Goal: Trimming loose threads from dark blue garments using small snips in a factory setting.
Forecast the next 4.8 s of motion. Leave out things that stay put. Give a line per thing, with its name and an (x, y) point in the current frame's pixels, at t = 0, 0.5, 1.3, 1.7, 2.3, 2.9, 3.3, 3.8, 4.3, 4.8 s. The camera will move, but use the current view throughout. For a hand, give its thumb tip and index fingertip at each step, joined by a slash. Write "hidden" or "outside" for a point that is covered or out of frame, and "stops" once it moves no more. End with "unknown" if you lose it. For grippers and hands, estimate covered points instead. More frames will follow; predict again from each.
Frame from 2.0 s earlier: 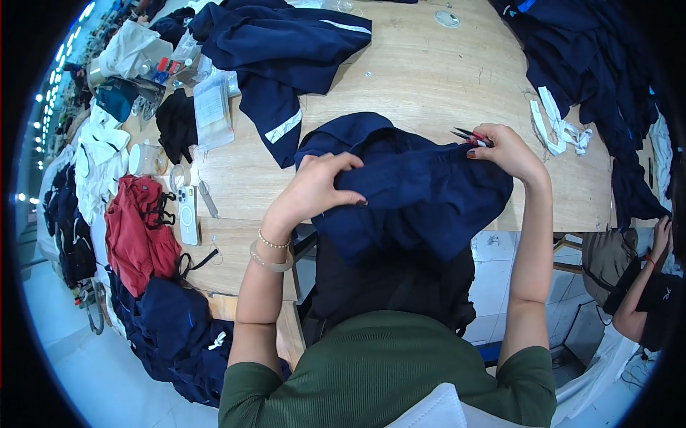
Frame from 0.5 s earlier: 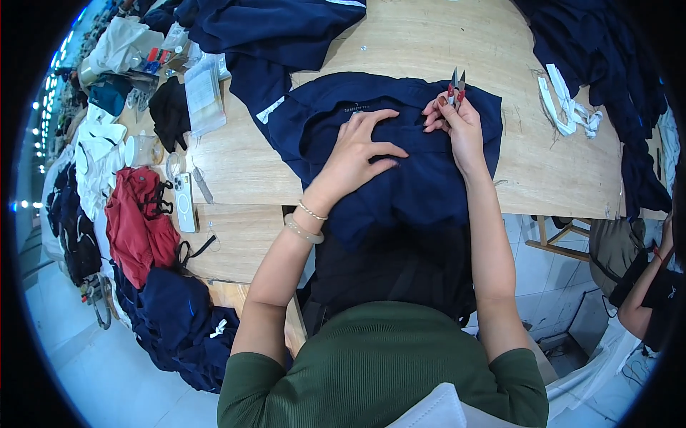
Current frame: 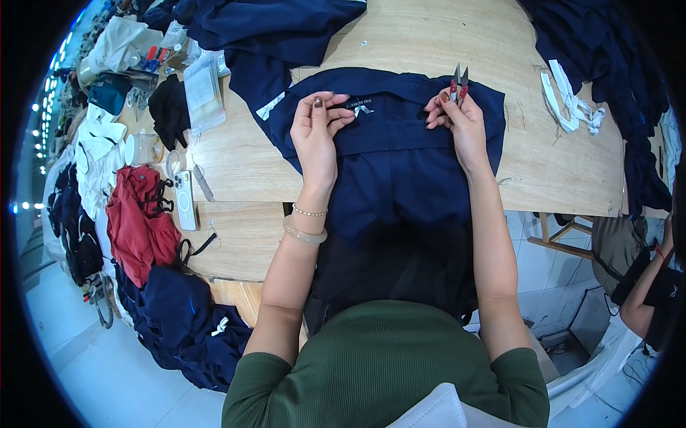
small red thread snips: (459, 88) (455, 86) (464, 85) (444, 137) (419, 140) (414, 139) (440, 141) (439, 143) (426, 139) (424, 140)
left hand: (332, 101)/(339, 95) (360, 115)/(354, 114) (388, 140)/(386, 136) (386, 131)/(385, 128) (386, 129)/(387, 127) (386, 127)/(387, 126) (374, 113)/(374, 111) (390, 132)/(389, 127) (386, 127)/(386, 125) (386, 128)/(385, 125)
right hand: (444, 94)/(435, 96) (443, 94)/(434, 97) (450, 92)/(440, 96) (443, 142)/(455, 137) (420, 145)/(434, 142) (415, 145)/(428, 140) (439, 147)/(453, 142) (439, 150)/(453, 145) (426, 145)/(439, 142) (422, 145)/(436, 142)

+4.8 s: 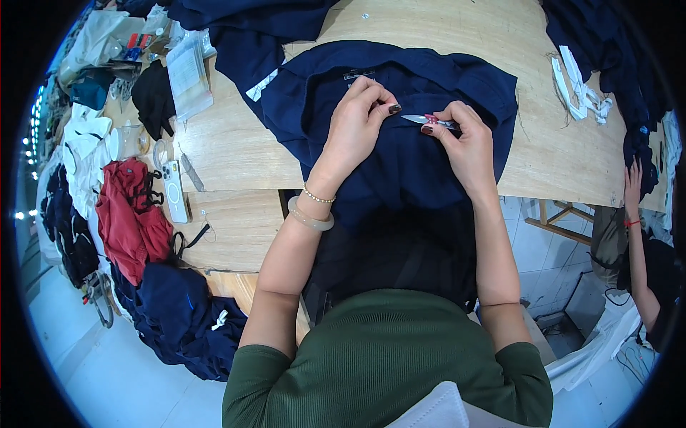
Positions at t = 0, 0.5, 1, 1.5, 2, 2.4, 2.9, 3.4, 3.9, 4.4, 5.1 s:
small red thread snips: (430, 121) (424, 119) (427, 120) (417, 115) (455, 102) (455, 102) (452, 98) (453, 98) (450, 99) (438, 110) (422, 105)
left hand: (388, 107)/(388, 104) (383, 105)/(384, 103) (382, 110)/(382, 106) (382, 107)/(381, 104) (362, 66)/(358, 61) (372, 79)/(372, 83) (393, 102)/(387, 91) (395, 113)/(393, 96) (392, 104)/(388, 100) (384, 96)/(383, 98) (384, 93)/(385, 95)
right hand: (428, 126)/(443, 123) (423, 123)/(440, 120) (429, 126)/(443, 121) (419, 119)/(431, 114) (455, 105)/(454, 108) (456, 102)/(453, 106) (456, 101)/(453, 105) (455, 101)/(452, 105) (451, 103)/(450, 105) (435, 115)/(444, 105) (422, 111)/(428, 101)

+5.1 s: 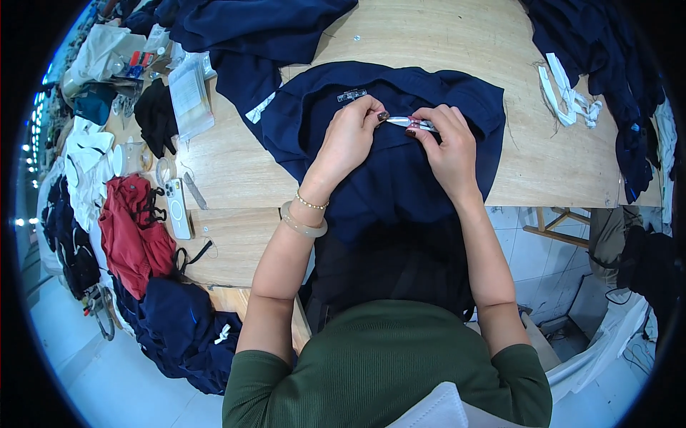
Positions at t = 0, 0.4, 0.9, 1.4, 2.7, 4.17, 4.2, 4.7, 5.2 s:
small red thread snips: (413, 123) (418, 126) (414, 126) (409, 126) (439, 111) (415, 119) (416, 119) (430, 122) (411, 122)
right hand: (413, 129)/(419, 119) (418, 132)/(424, 121) (414, 131)/(420, 122) (409, 132)/(415, 122) (434, 117)/(439, 107) (418, 125)/(422, 114) (418, 125)/(422, 113) (430, 129)/(435, 117) (412, 127)/(415, 118)

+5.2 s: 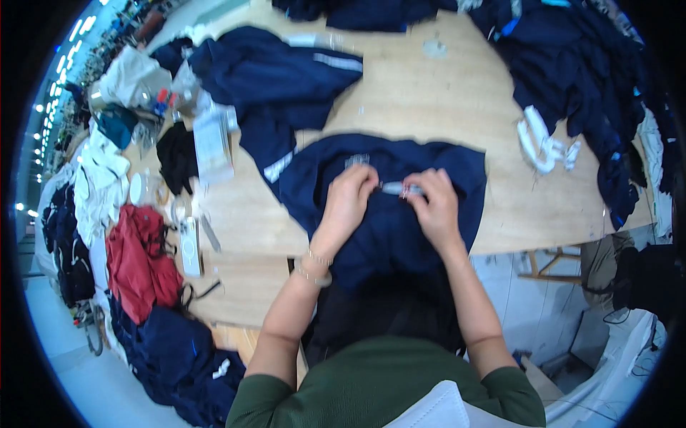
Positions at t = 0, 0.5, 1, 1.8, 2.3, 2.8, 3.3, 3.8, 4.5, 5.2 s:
small red thread snips: (404, 189) (416, 174) (420, 184) (419, 189) (421, 190) (421, 190) (419, 192) (408, 210) (427, 193) (421, 207)
left hand: (368, 182)/(370, 181) (377, 201)/(374, 188) (375, 185)/(375, 179) (382, 186)/(379, 174) (383, 187)/(379, 176) (382, 187)/(380, 176) (383, 188)/(381, 176) (388, 188)/(384, 170) (386, 185)/(382, 167) (388, 184)/(387, 170)
right hand: (405, 194)/(408, 186) (420, 177)/(414, 175) (426, 185)/(428, 185) (411, 196)/(429, 191) (412, 197)/(431, 193) (412, 197)/(429, 193) (411, 197)/(428, 195) (402, 195)/(400, 188) (423, 201)/(437, 191) (414, 200)/(410, 187)

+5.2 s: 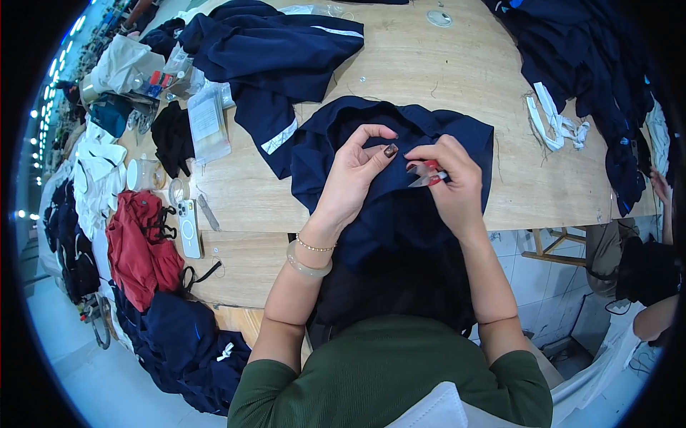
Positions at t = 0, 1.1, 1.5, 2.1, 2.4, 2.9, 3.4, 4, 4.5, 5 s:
navy garment with white printed logo: (393, 177) (394, 176) (394, 177) (394, 176) (396, 176) (392, 181) (393, 177) (399, 194) stops
small red thread snips: (430, 175) (442, 166) (442, 165) (442, 161) (473, 146) (459, 154) (529, 130) (509, 146) (504, 153) (527, 161)
left hand: (394, 150)/(393, 135) (397, 154)/(397, 135) (394, 153)/(396, 133) (392, 150)/(398, 134) (398, 182)/(402, 182) (336, 158)/(312, 150) (258, 148)/(268, 139) (302, 162)/(309, 167) (386, 180)/(379, 154) (367, 177)/(379, 171)
right hand: (422, 167)/(418, 153) (437, 172)/(448, 158) (436, 173)/(447, 159) (436, 170)/(448, 158) (462, 153)/(473, 143) (458, 154)/(469, 139) (520, 124)/(518, 121) (492, 148)/(487, 149) (485, 149)/(475, 144) (508, 153)/(497, 150)

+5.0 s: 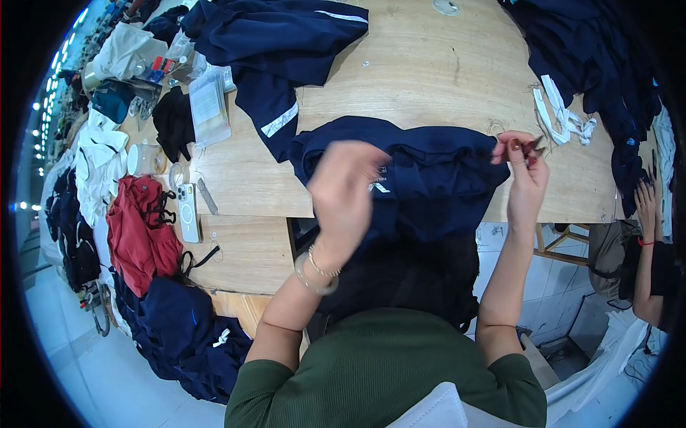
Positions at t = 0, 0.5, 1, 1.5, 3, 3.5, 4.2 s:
small red thread snips: (531, 150) (548, 159) (542, 157) (539, 155) (452, 131) (450, 138) (439, 145)
left hand: (364, 161)/(377, 155) (392, 144)/(391, 123) (378, 117)/(377, 112) (351, 110)/(348, 111) (399, 140)/(407, 120) (409, 136)/(407, 119) (401, 116)/(393, 116)
right hand: (511, 141)/(499, 138) (531, 147)/(517, 143) (524, 145)/(511, 143) (520, 145)/(507, 142) (429, 137)/(431, 119) (432, 143)/(433, 132) (429, 146)/(443, 146)

